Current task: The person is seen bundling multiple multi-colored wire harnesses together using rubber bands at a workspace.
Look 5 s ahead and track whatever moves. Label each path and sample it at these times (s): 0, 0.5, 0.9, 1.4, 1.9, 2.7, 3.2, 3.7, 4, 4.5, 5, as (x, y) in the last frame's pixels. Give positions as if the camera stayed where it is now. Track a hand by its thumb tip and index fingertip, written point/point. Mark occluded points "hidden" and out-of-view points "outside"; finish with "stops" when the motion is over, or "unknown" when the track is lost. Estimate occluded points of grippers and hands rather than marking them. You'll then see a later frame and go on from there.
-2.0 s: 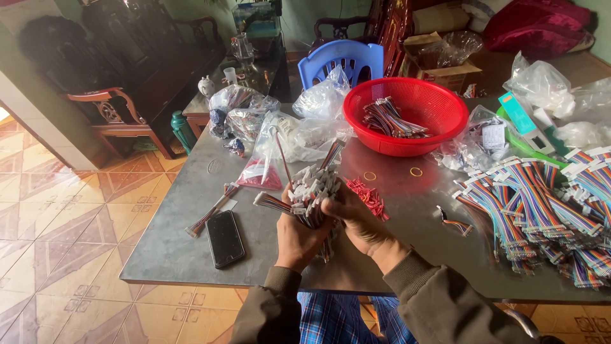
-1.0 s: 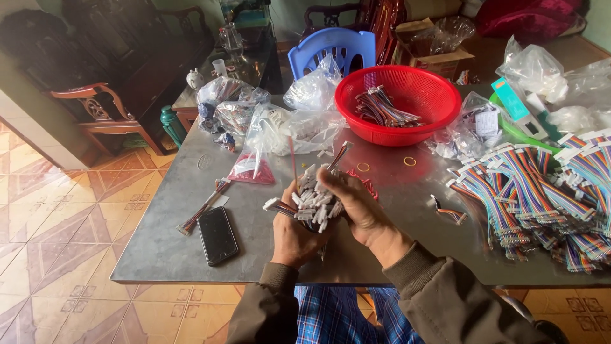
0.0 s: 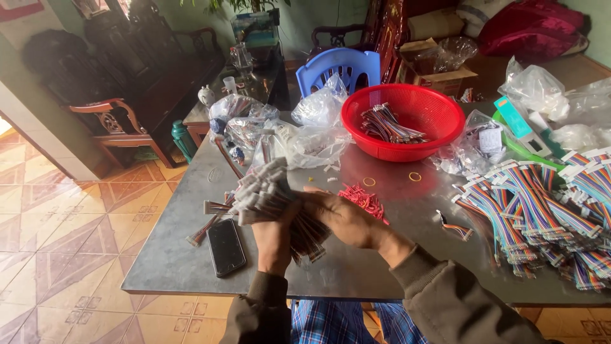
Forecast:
multi-colored wire harness bundle: (282, 212) (324, 248) outside (395, 299) (345, 241) (347, 244) (346, 243) (343, 245) (341, 246) (342, 244) (336, 231)
left hand: (302, 195)/(292, 193) (338, 241)/(339, 229) outside/(422, 331) (404, 334)/(417, 303) (353, 244)/(369, 228) (356, 246)/(370, 223) (358, 246)/(370, 223) (349, 240)/(362, 233) (349, 238)/(371, 231) (348, 240)/(359, 227) (353, 215)/(349, 205)
right hand: (298, 203)/(278, 206) (351, 264)/(343, 244) (425, 274)/(378, 245) (441, 198)/(392, 206) (353, 172)/(338, 167) (334, 172)/(325, 160) (320, 156)/(311, 150) (321, 219)/(310, 195) (320, 233)/(312, 170) (321, 209)/(337, 155) (362, 192)/(354, 184)

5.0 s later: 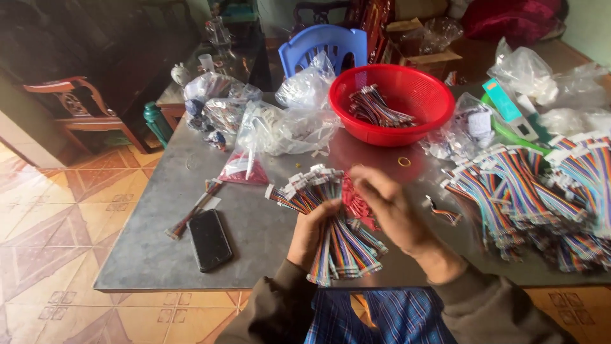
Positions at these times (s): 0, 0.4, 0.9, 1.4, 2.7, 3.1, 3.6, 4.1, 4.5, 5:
multi-colored wire harness bundle: (327, 220) (347, 242) (363, 252) (351, 254) (335, 225) (334, 227) (352, 251) (358, 262) (346, 261) (349, 254)
yellow rubber band: (361, 167) (361, 167) (361, 167) (361, 167) (353, 200) (365, 210) hidden hidden hidden hidden
left hand: (346, 202)/(340, 192) (356, 233)/(377, 241) (387, 262)/(387, 250) (366, 253)/(379, 243) (354, 211)/(352, 210) (352, 220)/(349, 212) (372, 259)/(376, 250) (377, 279)/(382, 267) (370, 271)/(370, 261) (374, 250)/(377, 238)
right hand: (357, 180)/(346, 171) (338, 195)/(340, 185) (324, 212)/(310, 193) (318, 220)/(317, 199) (353, 197)/(353, 192) (377, 201)/(364, 201) (388, 168)/(355, 149) (381, 197)/(342, 167) (360, 245)/(329, 196) (380, 245)/(339, 221)

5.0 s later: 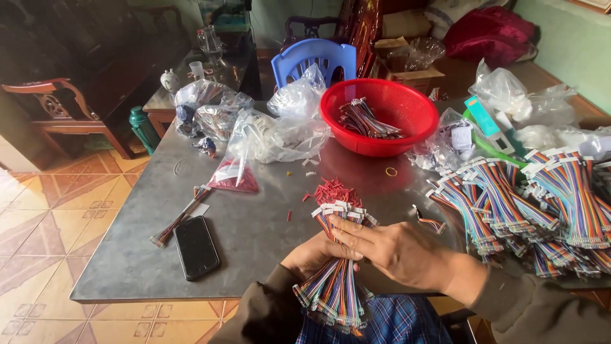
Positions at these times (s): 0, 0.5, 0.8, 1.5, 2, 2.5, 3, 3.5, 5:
multi-colored wire harness bundle: (339, 260) (354, 273) (373, 275) (332, 253) (324, 233) (319, 225) (318, 227) (326, 232) (356, 115)
left hand: (363, 256)/(365, 245) (370, 285)/(379, 279) (370, 302)/(385, 277) (356, 260)/(365, 227) (323, 207)/(330, 212) (330, 207)/(343, 203) (331, 204)/(334, 201) (347, 226)/(348, 228) (353, 214)/(349, 223)
right hand: (369, 251)/(330, 228) (393, 239)/(339, 239) (418, 286)/(367, 250) (372, 252)/(372, 251) (412, 236)/(389, 211) (333, 287)/(355, 203) (331, 292)/(346, 218) (377, 246)/(368, 209) (356, 119)/(364, 115)

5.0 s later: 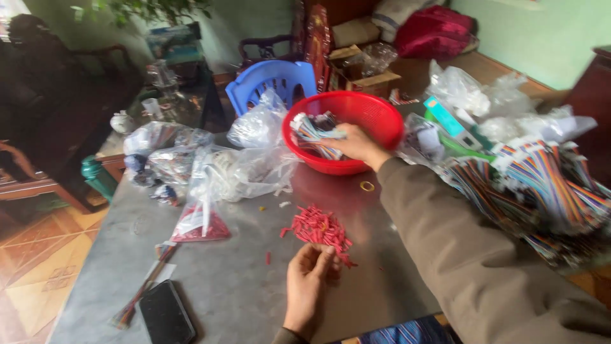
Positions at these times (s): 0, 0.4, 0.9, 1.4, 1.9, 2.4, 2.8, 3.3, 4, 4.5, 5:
multi-colored wire harness bundle: (477, 189) (477, 189) (516, 220) (523, 183) (449, 224) (369, 269) (340, 279) (360, 298) (356, 316) outside (359, 325)
yellow rubber band: hidden hidden hidden hidden (432, 183) (364, 231) (358, 243) (351, 257) (353, 275) hidden hidden
left hand: (332, 248)/(330, 258) (330, 250)/(330, 261) (336, 252)/(336, 263) (337, 253)/(334, 264) (346, 260)/(346, 243) (362, 267)/(370, 235) (324, 249)/(357, 239) (350, 269)/(361, 267) (368, 286)/(370, 275) (390, 315)/(389, 310) (376, 316)/(376, 286)
right hand: (319, 142)/(327, 135) (417, 171)/(423, 166) (460, 208)/(495, 191) (501, 176)/(518, 166) (431, 204)/(425, 192) (371, 239)/(362, 221) (348, 256)/(357, 246) (367, 265)/(363, 248) (377, 269)/(373, 274) (371, 293)/(337, 262) (407, 213)/(386, 200)

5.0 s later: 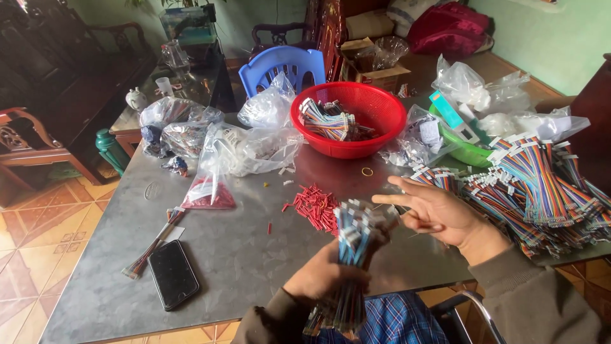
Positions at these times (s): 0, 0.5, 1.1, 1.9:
multi-colored wire harness bundle: (351, 263) (327, 249) (333, 267) (302, 222)
left hand: (367, 278)/(370, 254) (335, 259)/(352, 243) (333, 280)/(343, 285) (315, 219)/(324, 217)
right hand: (404, 189)/(386, 179) (372, 204)/(362, 205) (355, 199)/(353, 206) (341, 158)/(335, 165)

